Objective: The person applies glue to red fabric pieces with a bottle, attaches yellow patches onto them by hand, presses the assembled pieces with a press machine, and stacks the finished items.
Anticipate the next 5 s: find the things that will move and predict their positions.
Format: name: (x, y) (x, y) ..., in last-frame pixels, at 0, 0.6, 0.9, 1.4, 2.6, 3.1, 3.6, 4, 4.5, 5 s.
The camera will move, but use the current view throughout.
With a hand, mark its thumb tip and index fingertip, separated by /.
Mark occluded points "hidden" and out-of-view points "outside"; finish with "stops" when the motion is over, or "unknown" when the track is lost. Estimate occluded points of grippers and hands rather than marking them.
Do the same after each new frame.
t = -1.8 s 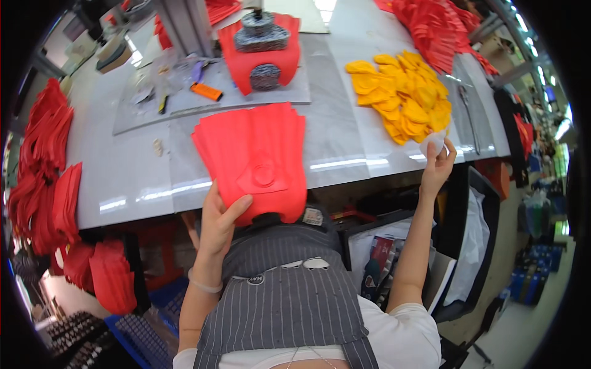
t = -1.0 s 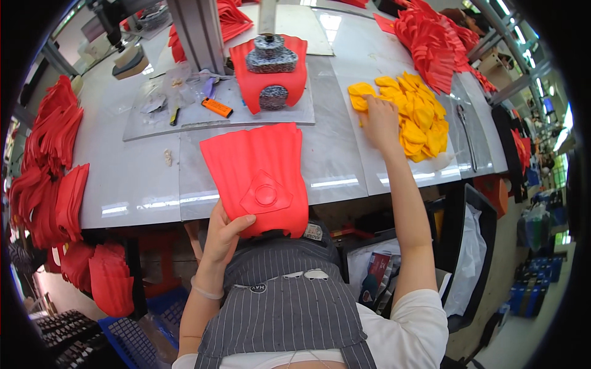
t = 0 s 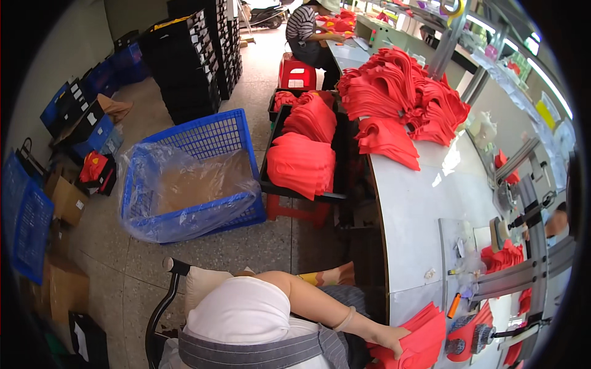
red fabric piece: (416, 339) (414, 342) (413, 338) (414, 341) (416, 341) (414, 342) (412, 342) (415, 343) (414, 358) (418, 354)
yellow patch: hidden hidden hidden hidden outside outside (408, 361) (407, 362) outside (397, 367)
left hand: (395, 360)/(416, 350) (396, 359)/(416, 349) (396, 356)/(415, 345) (396, 359)/(418, 349) (398, 358)/(410, 348) (388, 359)/(401, 348) (386, 357)/(399, 348) (393, 356)/(403, 348) (387, 362)/(398, 355) (389, 361)/(406, 349)

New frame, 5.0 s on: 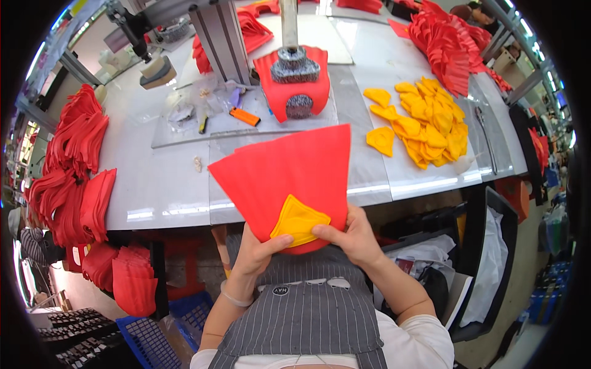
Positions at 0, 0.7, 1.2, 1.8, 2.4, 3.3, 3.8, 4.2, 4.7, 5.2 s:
red fabric piece: (288, 184) (242, 181) (251, 179) (237, 167) (245, 144) (297, 87) (302, 89) (294, 88) stops
yellow patch: (298, 222) (244, 204) (250, 201) (237, 184) (246, 158) (298, 76) (302, 76) hidden hidden hidden
red fabric piece with yellow patch: (295, 88) (295, 88) (295, 88) (293, 83) (349, 62) (345, 56) stops
stack of red fabric pieces: hidden (310, 181) (310, 181) (310, 181) (310, 181) (310, 181) (310, 181) (310, 181) (310, 181) (279, 182)
press lever with white handle: (289, 20) (289, 20) hidden outside outside outside outside outside (287, 15) (287, 15)
left hand: (288, 232)/(280, 200) (231, 219)/(231, 192) (235, 214)/(241, 191) (220, 195)/(229, 176) (227, 168)/(231, 150) (291, 76)/(278, 67) (283, 77)/(265, 72) (256, 53)/(262, 58) (228, 159)/(234, 146) (248, 209)/(266, 203)

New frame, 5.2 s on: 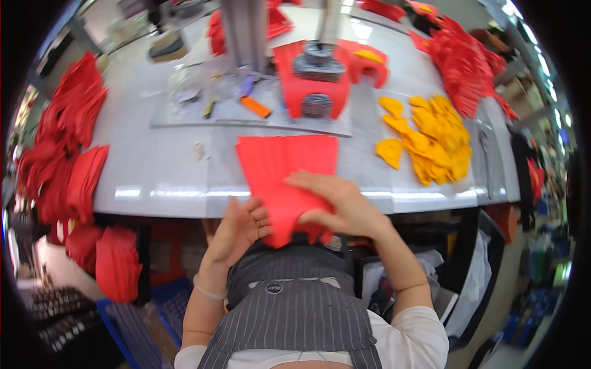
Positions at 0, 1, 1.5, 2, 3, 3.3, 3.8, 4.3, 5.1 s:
translucent glue bottle: (458, 189) (402, 196) (357, 200) (368, 197) (453, 190) stops
yellow patch: (390, 151) (390, 151) (390, 151) (390, 151) (390, 151) (387, 152) (372, 166) (352, 153) (304, 187)
left hand: (248, 205)/(267, 201) (283, 205)/(282, 182) unknown
right hand: (305, 226)/(293, 180) (417, 194)/(412, 184) (350, 203)/(355, 191) (362, 200)/(366, 192) (411, 169)/(416, 155) (393, 160)/(392, 144) (385, 175)/(387, 157) (359, 171)/(368, 163) (318, 199)/(318, 171)

